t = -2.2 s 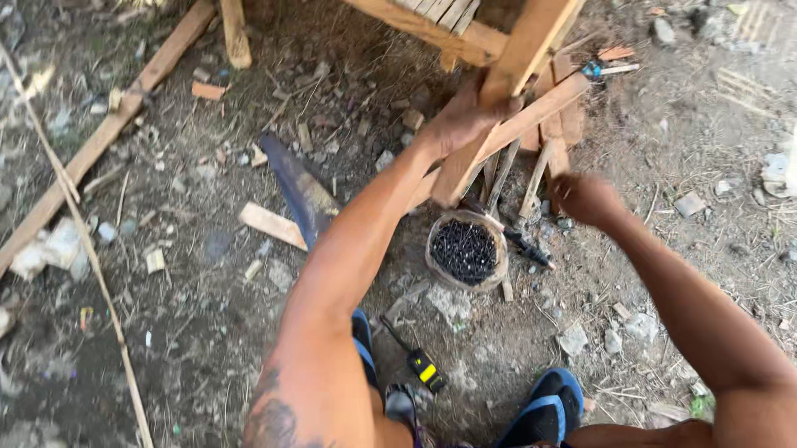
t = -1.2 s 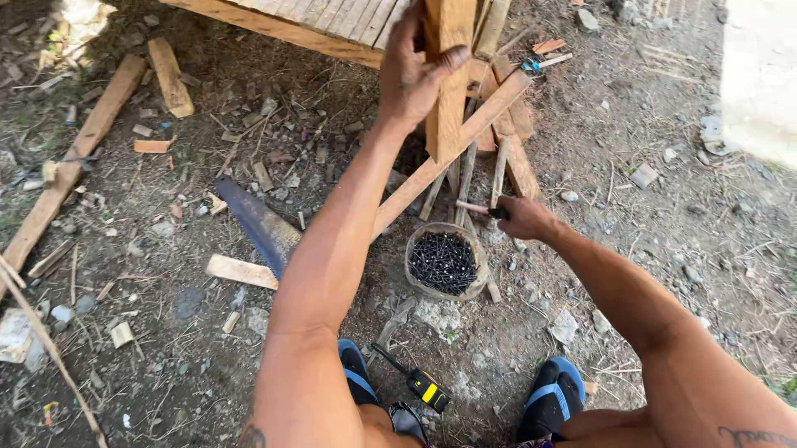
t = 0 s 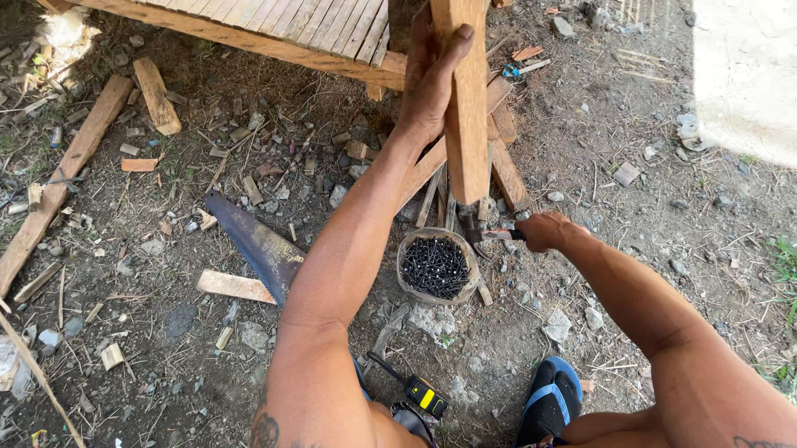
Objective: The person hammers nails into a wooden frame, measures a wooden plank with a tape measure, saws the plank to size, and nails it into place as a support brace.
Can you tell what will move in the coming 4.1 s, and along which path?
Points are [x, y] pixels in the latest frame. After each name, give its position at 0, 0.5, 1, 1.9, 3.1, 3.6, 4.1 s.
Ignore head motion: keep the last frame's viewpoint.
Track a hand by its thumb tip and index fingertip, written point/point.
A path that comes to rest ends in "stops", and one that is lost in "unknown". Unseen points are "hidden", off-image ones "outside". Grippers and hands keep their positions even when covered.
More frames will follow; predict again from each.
thick wooden brace plank: [466, 81] [459, 43] [452, 52] [587, 10] outside outside outside
claw hammer with black grip: [502, 234] [503, 232] [500, 220] [620, 57] [630, 6] [563, 76] [551, 83]
left hand: [468, 40]/outside [465, 22]/outside [391, 13]/[388, 5] [494, 75]/[467, 13] [512, 27]/outside [510, 18]/outside [506, 19]/outside
right hand: [534, 238]/[526, 238] [535, 236]/[529, 237] [509, 233]/[515, 231] [599, 25]/[612, 25] [619, 54]/[570, 34] [560, 103]/[525, 92] [546, 108]/[518, 97]

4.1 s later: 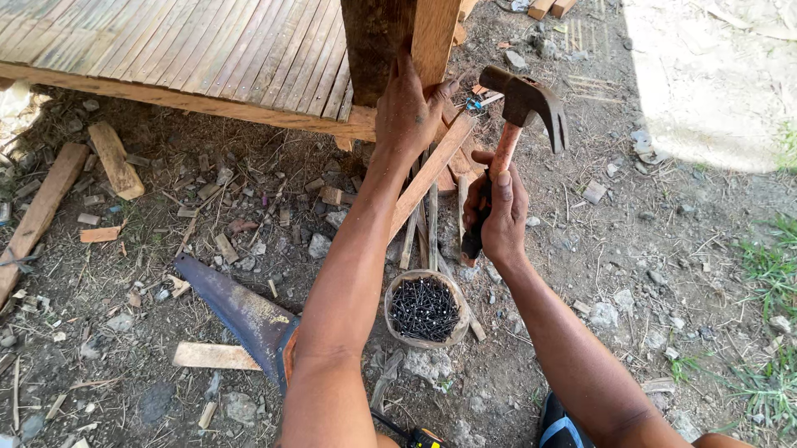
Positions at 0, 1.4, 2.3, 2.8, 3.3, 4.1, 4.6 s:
thick wooden brace plank: [435, 37] [470, 51] [460, 59] [462, 49] [449, 30] [449, 17] [444, 6]
claw hammer with black grip: [504, 152] [563, 120] [456, 188] [533, 91] [654, 76] [575, 38] [517, 18]
left hand: [455, 81]/[401, 40] [479, 91]/[450, 31] [470, 88]/[442, 33] [466, 81]/[433, 40] [454, 78]/[422, 43] [458, 75]/[417, 64] [444, 70]/[418, 58]
right hand: [504, 170]/[476, 157] [551, 141]/[525, 138] [462, 190]/[470, 189] [598, 66]/[564, 61] [628, 29]/[583, 35] [590, 13]/[557, 39] [619, 38]/[587, 53]

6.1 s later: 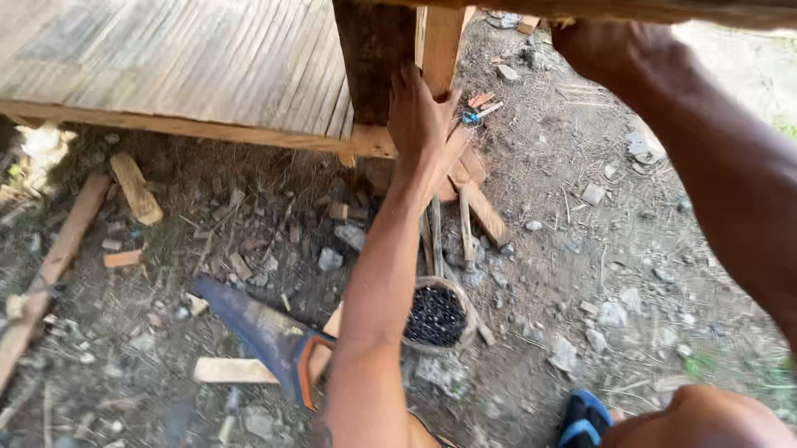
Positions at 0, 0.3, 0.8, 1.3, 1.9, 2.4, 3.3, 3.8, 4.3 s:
thick wooden brace plank: [442, 47] [441, 69] [439, 77] [439, 64] [436, 68] [437, 68] [436, 76] stops
claw hammer with black grip: hidden hidden [509, 106] [589, 165] [522, 183] [456, 181] [457, 219] [469, 234] [439, 236]
left hand: [454, 99]/[407, 78] [454, 101]/[413, 83] [454, 105]/[423, 90] [456, 86]/[417, 67] [457, 83]/[415, 57] [455, 79]/[412, 57] [451, 86]/[410, 70] [447, 81]/[404, 58] [443, 82]/[403, 62]
right hand: [546, 87]/[544, 59] [534, 61]/[533, 34] [536, 47]/[517, 65] [577, 141]/[549, 150] [507, 181]/[491, 188] [468, 185]/[457, 197] [471, 226]/[477, 224] [454, 228]/[462, 223] [454, 217]/[473, 222]

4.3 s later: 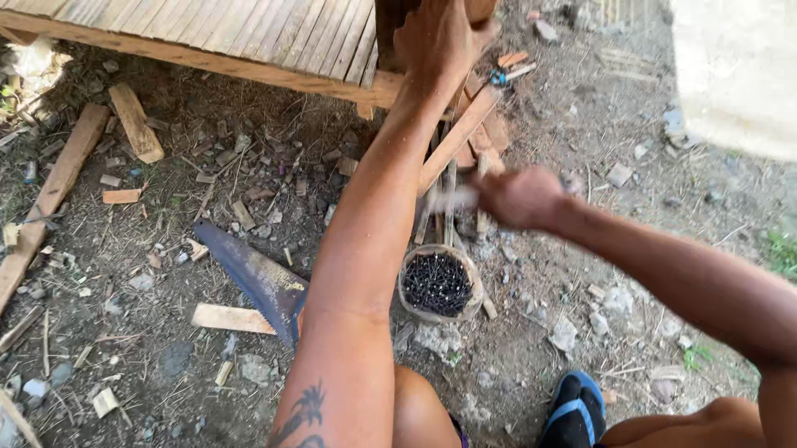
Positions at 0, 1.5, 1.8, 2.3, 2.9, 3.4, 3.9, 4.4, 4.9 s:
thick wooden brace plank: [481, 15] outside outside [487, 27] [483, 50] [465, 71] stops
claw hammer with black grip: [463, 197] [591, 54] [586, 25] [557, 108] [596, 43] [515, 193] [528, 177] [522, 148] [484, 129]
left hand: [496, 21]/outside [498, 21]/[460, 2] [503, 22]/[460, 7] [486, 68]/[451, 61] [473, 108]/[448, 88] [461, 293]/[461, 294] [446, 224]/[448, 221] [456, 88]/[452, 84] [455, 90]/[453, 84]
right hand: [483, 179]/[502, 187] outside outside/[564, 11] [538, 65]/[559, 36] [580, 26]/[578, 28] [514, 192]/[505, 207] [531, 166]/[516, 174] [521, 164]/[516, 168] [488, 141]/[495, 143]

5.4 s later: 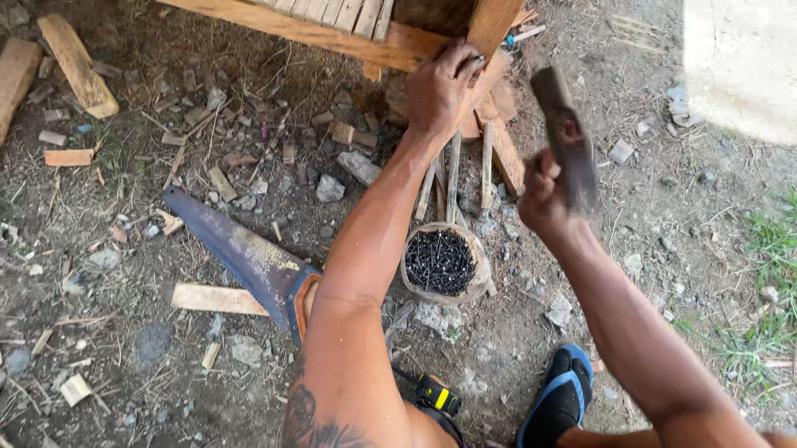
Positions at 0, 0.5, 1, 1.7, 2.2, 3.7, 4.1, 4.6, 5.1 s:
claw hammer with black grip: [563, 149] [506, 120] [543, 135] [512, 55] outside [481, 8] [492, 45] [548, 120] [524, 112]
left hand: [477, 60]/[471, 49] [439, 251]/[444, 252] [441, 260]/[445, 258] [451, 24]/[447, 16] [452, 26]/[450, 22] [436, 257]/[438, 256] [451, 235]/[453, 234] [480, 44]/[474, 41] [475, 47]/[469, 36]
right hand: [523, 129]/[519, 136] [522, 146]/[517, 154] [529, 160]/[519, 158] [522, 87]/[517, 37] [482, 53]/outside [489, 52]/[461, 1] [503, 78]/[498, 49] [548, 136]/[541, 144] [530, 127]/[523, 122]

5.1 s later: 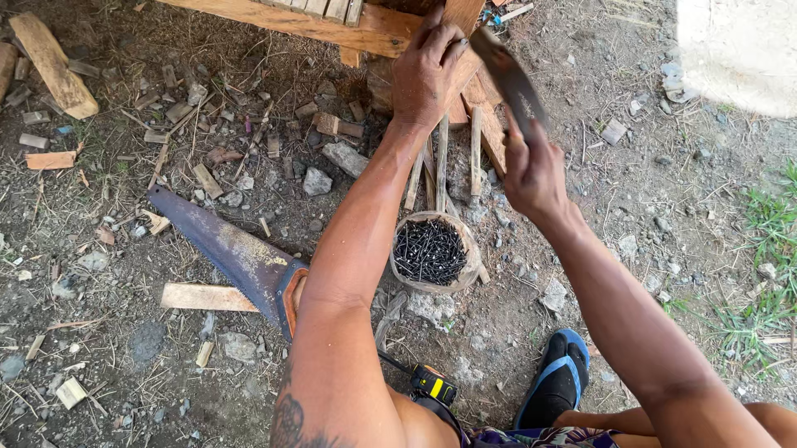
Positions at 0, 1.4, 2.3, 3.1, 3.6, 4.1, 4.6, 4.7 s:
claw hammer with black grip: [516, 118] [493, 123] [674, 60] [608, 93] [659, 104] [655, 86] [754, 133] [680, 51]
left hand: [462, 46]/[455, 35] [428, 258]/[425, 259] [519, 73]/[509, 66] outside unknown
right hand: [522, 136]/[515, 128] [510, 147]/[513, 160] [634, 102]/[619, 81] [677, 65]/[636, 70] [745, 64]/[679, 53] [773, 51]/[699, 31] [776, 86]/[732, 64] [787, 49]/[721, 46]

